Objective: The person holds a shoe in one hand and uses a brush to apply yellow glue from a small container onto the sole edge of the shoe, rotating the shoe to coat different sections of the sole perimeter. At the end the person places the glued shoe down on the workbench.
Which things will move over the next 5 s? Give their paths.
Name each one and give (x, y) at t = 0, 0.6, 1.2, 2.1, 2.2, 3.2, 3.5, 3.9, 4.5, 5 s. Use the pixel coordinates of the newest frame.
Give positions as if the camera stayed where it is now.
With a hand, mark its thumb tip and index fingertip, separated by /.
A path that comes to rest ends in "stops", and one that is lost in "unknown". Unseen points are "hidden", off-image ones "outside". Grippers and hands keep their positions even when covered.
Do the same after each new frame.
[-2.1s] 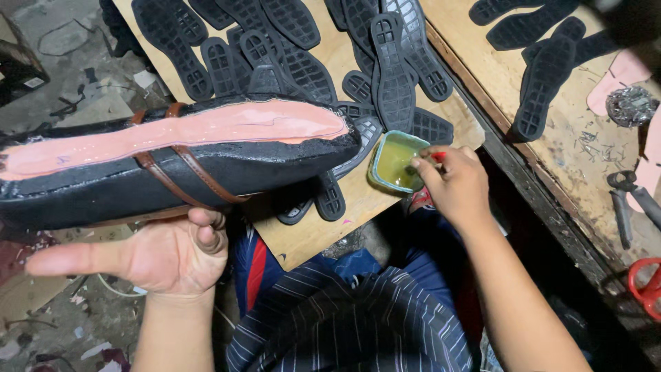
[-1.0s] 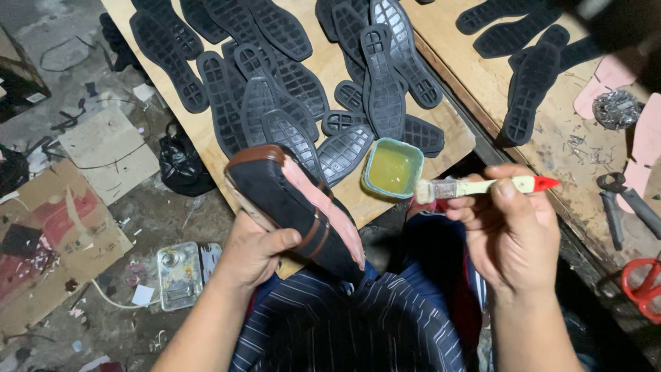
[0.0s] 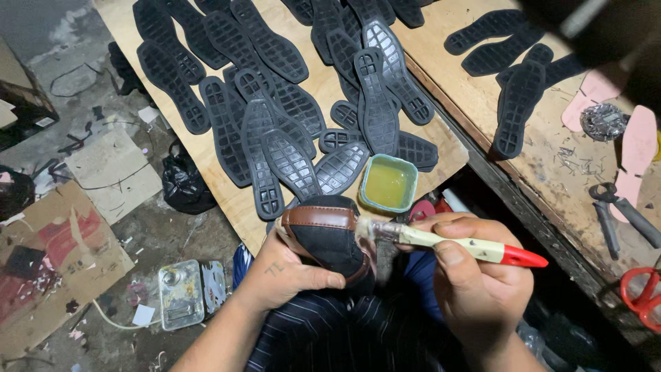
glue brush with cream and red handle: (451, 243) (440, 266) (437, 260) (432, 255) (432, 257) (424, 254) (428, 255) stops
left hand: (343, 285)/(350, 226) (346, 282)/(353, 226) (344, 279)/(347, 217) (343, 276)/(344, 217) (342, 275)/(343, 218) (346, 273)/(348, 216) stops
right hand: (448, 250)/(443, 236) (427, 271)/(434, 251) (421, 265)/(430, 248) (418, 260)/(424, 244) (416, 262)/(425, 247) (406, 258)/(419, 242) (407, 256)/(421, 243) (412, 256)/(424, 242) (409, 257)/(418, 240) (412, 252)/(425, 238)

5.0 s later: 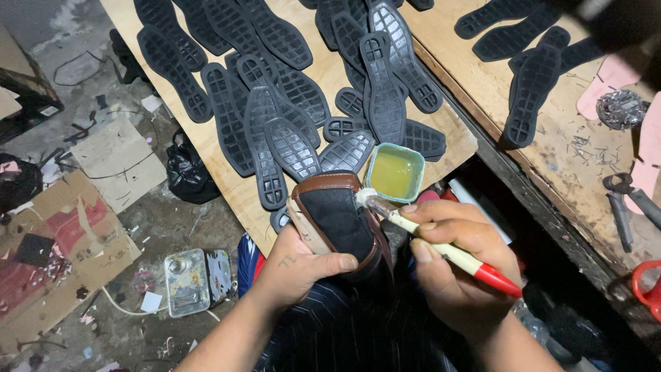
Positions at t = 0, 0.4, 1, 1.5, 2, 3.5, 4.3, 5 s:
black shoe with brown straps and pink underside: (339, 227) (339, 227) (340, 224) (342, 226) (337, 231) (337, 232) (349, 229) (351, 232)
glue brush with cream and red handle: (438, 243) (431, 244) (425, 244) (424, 239) (463, 241) (458, 239) (438, 215) (429, 216)
left hand: (353, 263)/(356, 214) (354, 262)/(355, 210) (351, 260)/(356, 216) (353, 262)/(358, 211) (355, 274)/(362, 212) (353, 273)/(355, 207) (351, 255)/(359, 221) (354, 252)/(374, 229)
right hand: (418, 243)/(432, 230) (411, 246)/(424, 232) (408, 246)/(421, 233) (407, 243)/(421, 232) (447, 252)/(461, 238) (438, 243)/(458, 235) (423, 224)/(439, 214) (414, 225)/(427, 212)

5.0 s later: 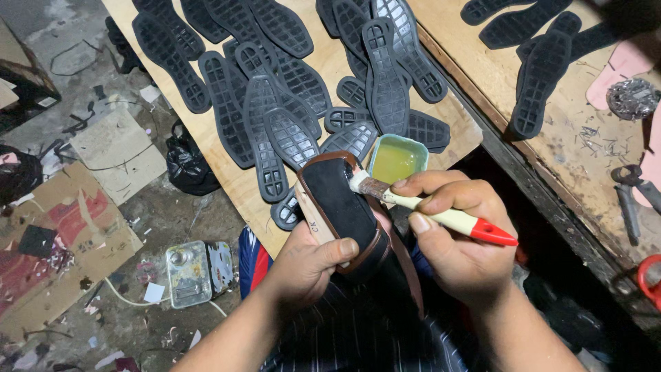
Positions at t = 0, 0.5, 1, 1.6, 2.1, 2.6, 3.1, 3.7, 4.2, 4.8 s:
black shoe with brown straps and pink underside: (353, 225) (353, 220) (352, 230) (333, 221) stops
glue brush with cream and red handle: (433, 210) (452, 198) (421, 131) (396, 221) (437, 202) (450, 214) (448, 209) (435, 223) (445, 220) (448, 221)
left hand: (356, 246)/(376, 223) (336, 224)/(349, 197) (314, 198)/(360, 192) (300, 176)/(347, 185) (311, 208)/(335, 165) (319, 222)/(323, 157) (325, 231)/(324, 160) (325, 228)/(324, 161) (327, 229)/(325, 160) (321, 222)/(324, 164)
right hand: (418, 219)/(431, 205) (431, 203)/(444, 188) (405, 140)/(410, 126) (390, 230)/(387, 219) (420, 204)/(425, 184) (424, 209)/(432, 196) (426, 211)/(429, 194) (411, 224)/(411, 209) (421, 222)/(423, 210) (420, 225)/(424, 213)

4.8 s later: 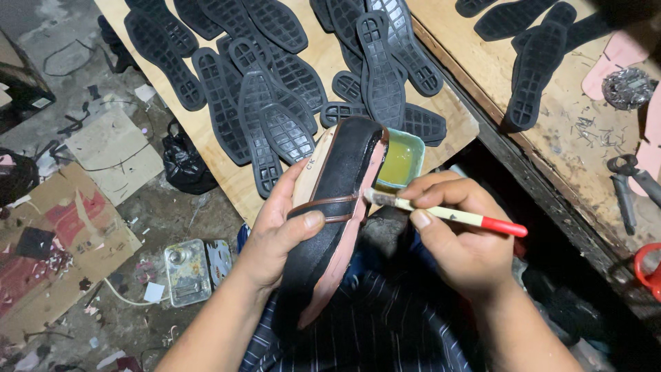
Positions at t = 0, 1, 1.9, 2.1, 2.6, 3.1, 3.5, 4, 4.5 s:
black shoe with brown straps and pink underside: (329, 219) (335, 220) (343, 189) (351, 196) (347, 201) (345, 206) (321, 186) (312, 199) (346, 250)
glue brush with cream and red handle: (444, 213) (429, 274) (399, 329) (417, 288) (421, 319) (481, 208) (448, 164) (420, 151) (420, 151)
left hand: (317, 216)/(320, 159) (325, 209)/(320, 154) (326, 155)/(359, 154) (337, 161)/(361, 156) (334, 167)/(368, 167) (324, 165)/(365, 169) (292, 149)/(331, 148) (285, 157)/(350, 166) (324, 202)/(385, 233)
right hand: (417, 217)/(421, 205) (400, 244)/(400, 231) (393, 280)/(394, 269) (395, 266)/(394, 247) (388, 270)/(389, 254) (454, 182)/(452, 171) (439, 149)/(453, 127) (422, 145)/(426, 126) (431, 241)/(425, 181)

